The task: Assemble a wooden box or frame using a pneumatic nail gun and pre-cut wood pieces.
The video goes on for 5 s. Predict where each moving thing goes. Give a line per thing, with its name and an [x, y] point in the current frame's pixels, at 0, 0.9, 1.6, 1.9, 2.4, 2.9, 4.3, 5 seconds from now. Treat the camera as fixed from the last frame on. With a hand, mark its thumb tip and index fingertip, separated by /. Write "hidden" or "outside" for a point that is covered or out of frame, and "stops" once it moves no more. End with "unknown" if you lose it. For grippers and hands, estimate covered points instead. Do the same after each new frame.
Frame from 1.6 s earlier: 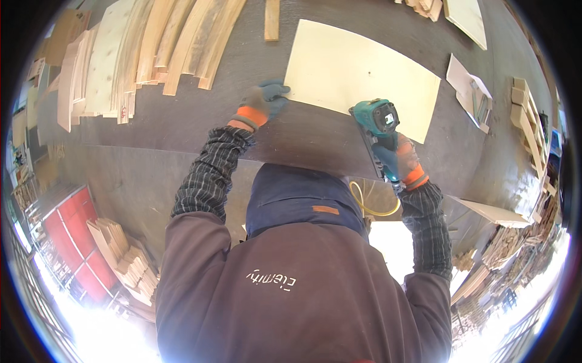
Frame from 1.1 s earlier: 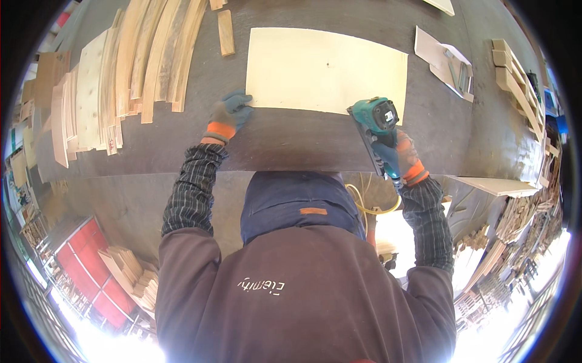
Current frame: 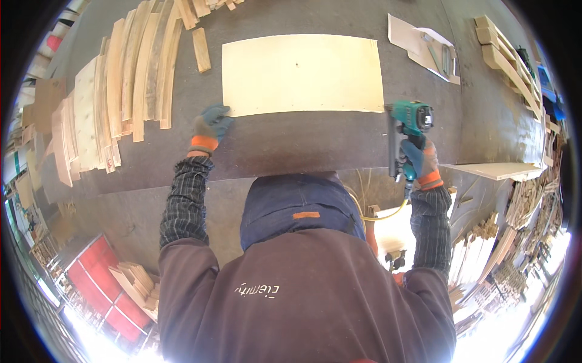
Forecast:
rectangular plywood panel: [302, 74] [302, 81] [311, 78] [312, 78] [318, 81] [327, 76] [316, 83] [315, 86]
short wooden strip: [201, 49] [198, 48] [229, 101] [216, 96] [229, 104] [221, 109] [229, 99] [227, 101]
left hand: [232, 117]/[231, 108] [220, 58]/[213, 64] [236, 111]/[255, 104] [228, 111]/[252, 99] [255, 121]/[269, 103] [241, 126]/[265, 97] [247, 98]/[279, 104] [246, 100]/[278, 107]
right hand: [406, 141]/[403, 133] [401, 140]/[416, 128] [295, 124]/[290, 92] [297, 134]/[299, 95] [301, 139]/[310, 103] [312, 135]/[322, 102] [308, 139]/[310, 105] [305, 143]/[310, 108]

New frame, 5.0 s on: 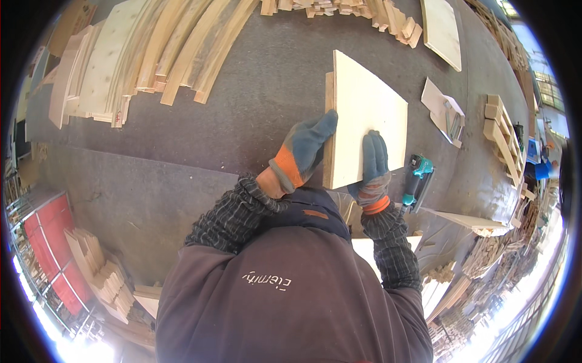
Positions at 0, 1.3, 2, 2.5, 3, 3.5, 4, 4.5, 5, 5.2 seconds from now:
rectangular plywood panel: [368, 118] [366, 123] [369, 127] [376, 125] [382, 120] [388, 119] [383, 123] [377, 124] [372, 129] [371, 126]
short wooden strip: [329, 109] [323, 114] [330, 128] [319, 131] [317, 126] [311, 125] [315, 123] [340, 124] [333, 129] [331, 120]
left hand: [333, 113]/[343, 126] [329, 115]/[330, 127] [339, 139]/[340, 133] [315, 130]/[332, 111] [279, 114]/[339, 108] [311, 126]/[333, 121] [319, 107]/[335, 114] [350, 106]/[354, 108] [341, 113]/[345, 121] [342, 111]/[345, 118]
right hand: [349, 163]/[369, 137] [347, 163]/[364, 139] [356, 164]/[373, 144] [357, 164]/[381, 142] [359, 162]/[389, 140] [364, 162]/[396, 140] [363, 164]/[392, 142] [362, 166]/[381, 143] [356, 171]/[374, 145] [357, 169]/[373, 143]

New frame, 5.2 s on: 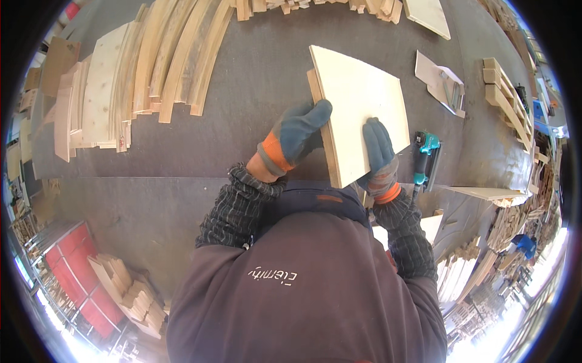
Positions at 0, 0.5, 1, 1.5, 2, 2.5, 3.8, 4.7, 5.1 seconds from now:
teal pneumatic nail gun: [426, 156] [426, 156] [426, 156] [426, 156] [426, 156] [427, 155] [383, 158] [393, 124] [390, 120]
rectangular plywood panel: [361, 110] [360, 109] [361, 111] [359, 115] [350, 112] [352, 103] [355, 101] [349, 121] [348, 123]
short wooden strip: [319, 111] [319, 109] [319, 109] [314, 113] [294, 112] [295, 101] [310, 109] [316, 120] [317, 124]
left hand: [325, 100]/[335, 106] [325, 98]/[336, 106] [326, 103]/[333, 110] [322, 110]/[329, 120] [314, 110]/[313, 111] [313, 94]/[312, 100] [325, 103]/[326, 108] [335, 123]/[335, 129] [336, 126]/[337, 134]
right hand: [356, 155]/[367, 126] [358, 153]/[366, 126] [356, 151]/[365, 128] [359, 152]/[363, 130] [347, 156]/[349, 126] [420, 170]/[424, 169] [390, 181]/[369, 167] [400, 141]/[382, 131] [394, 136]/[383, 135]

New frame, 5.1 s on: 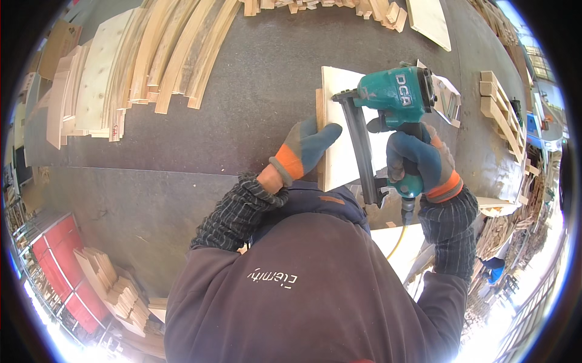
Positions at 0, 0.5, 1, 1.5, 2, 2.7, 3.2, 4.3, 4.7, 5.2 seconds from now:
teal pneumatic nail gun: [395, 123] [396, 127] [389, 125] [366, 115] [319, 96] [319, 109] [322, 121] [433, 153] [440, 152] [440, 152]
rectangular plywood panel: [350, 124] [370, 133] [366, 132] [346, 98] [357, 97] [357, 98] [357, 101] [359, 105] [327, 99] [326, 104]
short wooden strip: [319, 123] [328, 135] [322, 135] hidden hidden hidden hidden hidden hidden hidden
left hand: [339, 127]/[338, 135] [335, 123]/[339, 133] [329, 124]/[335, 134] [304, 108]/[298, 104] [306, 137]/[292, 118] [306, 136]/[294, 119] [306, 137]/[295, 120] [306, 94]/[286, 79] [275, 77]/[252, 68] [277, 77]/[258, 67]
right hand: [399, 140]/[387, 138] [401, 142]/[384, 133] [393, 140]/[380, 136] [371, 123]/[364, 124] [324, 102]/[327, 106] [326, 118]/[327, 121] [329, 131]/[326, 131] [419, 157]/[421, 158] [378, 139]/[387, 128] [391, 29]/[401, 29]

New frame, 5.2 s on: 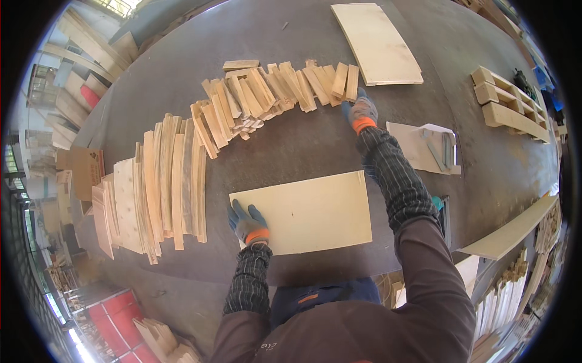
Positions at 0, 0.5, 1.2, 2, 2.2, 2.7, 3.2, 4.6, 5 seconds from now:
rectangular plywood panel: [305, 214] [304, 212] [310, 212] [312, 214] [319, 211] [333, 273] [335, 295] stops
short wooden strip: [352, 83] [351, 80] [366, 84] [388, 218] [388, 247] [387, 279] [380, 304] [377, 303] [379, 308]
left hand: [253, 206]/[236, 201] [253, 206]/[236, 200] [256, 205]/[238, 200] [338, 190]/[327, 169] [352, 189]/[336, 170] [365, 241]/[355, 233] [396, 264]/[380, 254] [374, 265]/[376, 266] [377, 276]/[382, 276]
right hand: [347, 100]/[360, 90] [352, 103]/[350, 85] [358, 100]/[365, 99] [389, 246]/[385, 228] [381, 272]/[382, 254] [377, 304]/[376, 277] [366, 321]/[360, 303] [365, 323]/[360, 303] [358, 329]/[367, 306]

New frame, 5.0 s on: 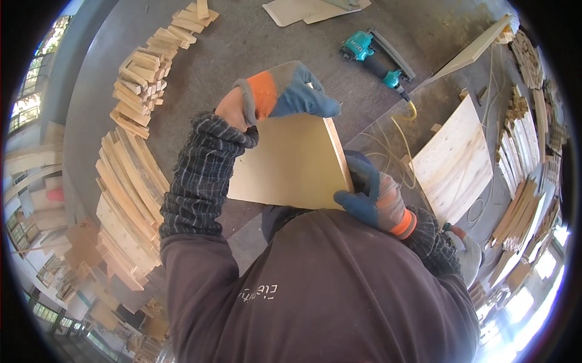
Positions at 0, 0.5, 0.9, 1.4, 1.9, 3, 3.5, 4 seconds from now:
teal pneumatic nail gun: [375, 56] [375, 56] [375, 56] [379, 60] [322, 105] [327, 117] [336, 129] [337, 132]
rectangular plywood panel: [286, 161] [280, 155] [271, 134] [263, 140] [263, 143] stops
short wooden strip: [336, 148] [334, 141] [317, 106] hidden hidden hidden hidden hidden
left hand: [318, 119]/[325, 116] [306, 124]/[310, 107] [292, 88]/[290, 79] [280, 99]/[268, 92] [282, 98]/[274, 96] [288, 97]/[279, 93] stops
right hand: [344, 196]/[339, 164] [346, 189]/[341, 156] [372, 98]/[383, 70] [373, 73]/[378, 53] [327, 120]/[325, 114] [331, 130]/[330, 128] [341, 142]/[339, 139] [342, 144]/[341, 142]

